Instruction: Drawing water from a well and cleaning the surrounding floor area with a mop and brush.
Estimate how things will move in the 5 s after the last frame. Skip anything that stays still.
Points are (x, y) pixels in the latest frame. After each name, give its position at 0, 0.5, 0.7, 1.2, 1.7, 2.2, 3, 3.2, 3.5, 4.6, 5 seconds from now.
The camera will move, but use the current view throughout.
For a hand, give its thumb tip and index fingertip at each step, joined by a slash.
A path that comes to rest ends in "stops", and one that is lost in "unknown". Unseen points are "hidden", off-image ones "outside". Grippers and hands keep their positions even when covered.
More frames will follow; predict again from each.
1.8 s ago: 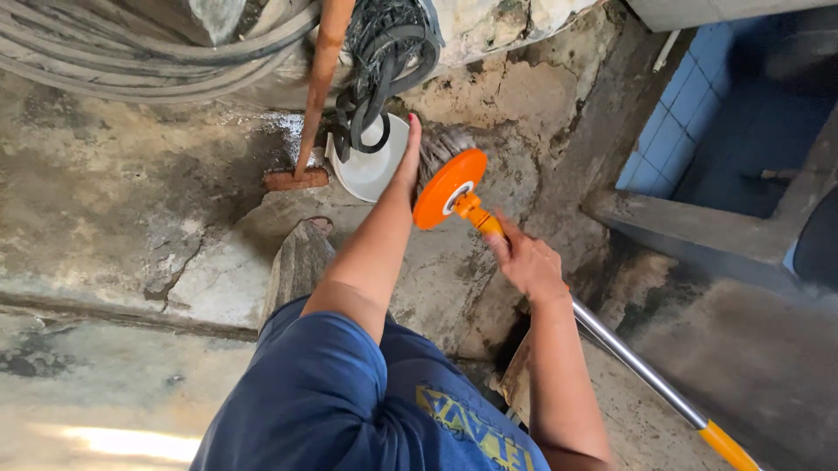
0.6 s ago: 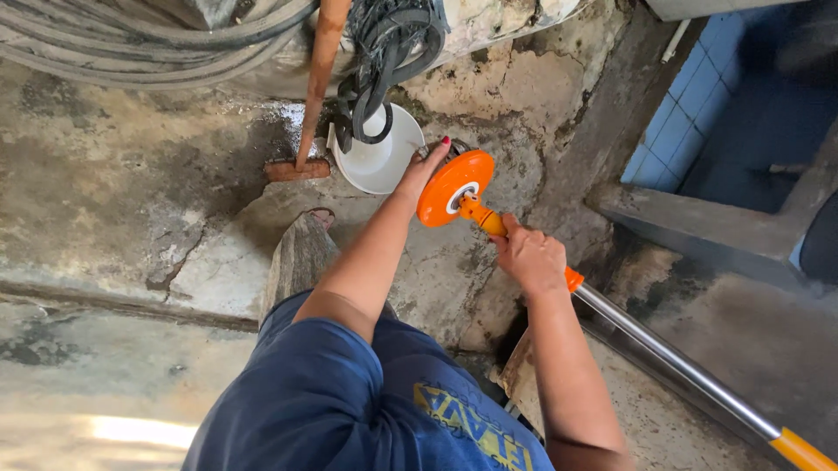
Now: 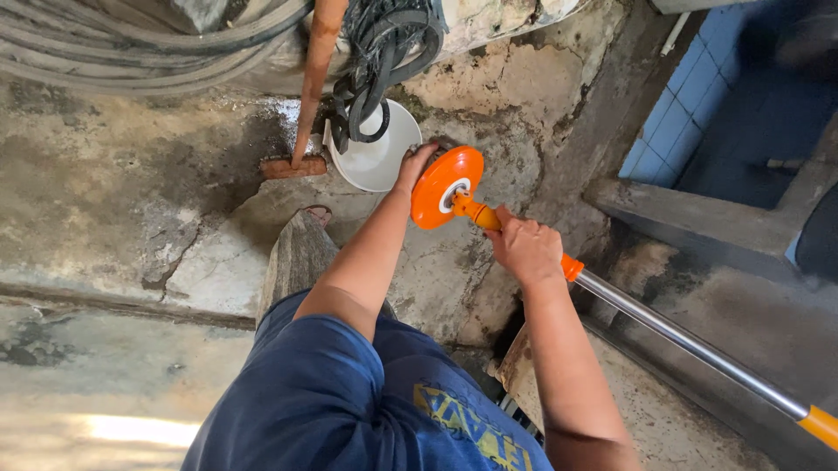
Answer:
spin mop with orange head and metal handle: (576, 272) (588, 289) (581, 290) (578, 304) (570, 294) (574, 278) (572, 273) (576, 295) (585, 305) (590, 257) (609, 259)
left hand: (433, 142)/(440, 146) (437, 146)/(430, 125) (408, 121)/(438, 131) (455, 148)/(470, 138) (445, 155)/(447, 162) (444, 139)/(428, 146) (408, 134)/(421, 132) (409, 129)/(428, 134) (434, 130)/(448, 134) (454, 139)/(449, 156) (441, 98)/(470, 112)
right hand: (490, 233)/(503, 208) (486, 229)/(492, 219) (486, 235)/(498, 214) (488, 248)/(502, 219) (483, 241)/(496, 217) (491, 229)/(498, 218) (493, 229)/(502, 214) (496, 254)/(495, 222) (505, 269)/(497, 234) (510, 234)/(503, 218) (529, 236)/(520, 216)

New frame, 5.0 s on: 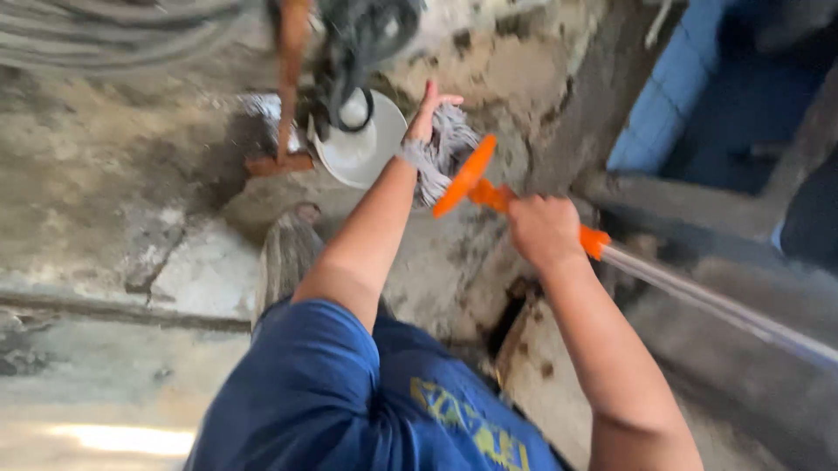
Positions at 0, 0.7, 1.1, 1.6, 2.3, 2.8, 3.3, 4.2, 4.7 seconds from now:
spin mop with orange head and metal handle: (600, 246) (615, 282) (580, 217) (551, 199) (529, 264) (421, 291) (402, 264) (517, 288) (565, 316)
white plastic bucket: (360, 139) (360, 139) (360, 139) (360, 139) (360, 139) (360, 139) (367, 133) (445, 221) (580, 275)
left hand: (428, 93)/(458, 106) (446, 122)/(478, 121) (433, 129)/(452, 146) (424, 121)/(433, 139) (412, 168)/(403, 179) (418, 202)/(414, 212) (395, 196)/(391, 208) (525, 227)/(519, 234) (574, 261)/(563, 265)
right hand: (521, 224)/(510, 205) (519, 248)/(512, 214) (499, 219)/(495, 204) (483, 200)/(479, 185) (455, 208)/(462, 201) (434, 231)/(439, 218) (358, 183)/(359, 172) (474, 210)/(475, 210) (609, 266)/(616, 273)

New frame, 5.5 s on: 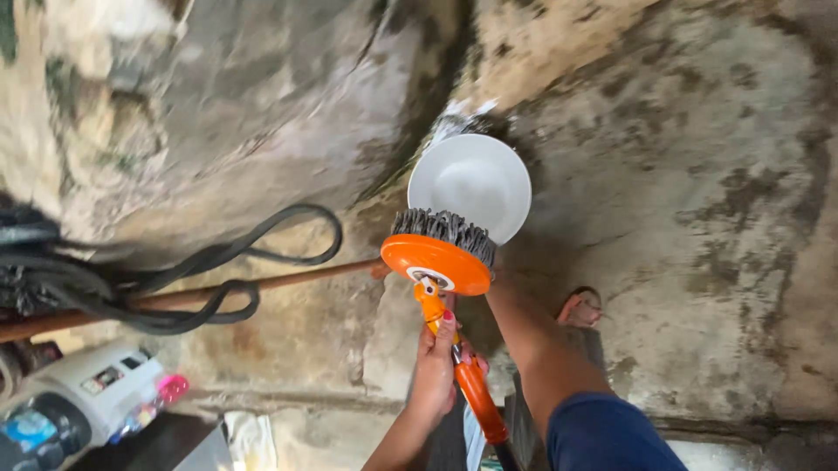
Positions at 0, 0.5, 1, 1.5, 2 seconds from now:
spin mop with orange head and metal handle: (490, 421) (475, 377) (488, 368) (460, 377) outside
white plastic bucket: (469, 191) (436, 225) stops
left hand: (445, 317)/(456, 327) (416, 282)/(430, 286) (414, 246)/(440, 251) (379, 271)/(420, 271) (209, 237)/(199, 226)
right hand: (466, 261)/(470, 248) (506, 385)/(505, 362) outside outside (253, 459)/(293, 464)

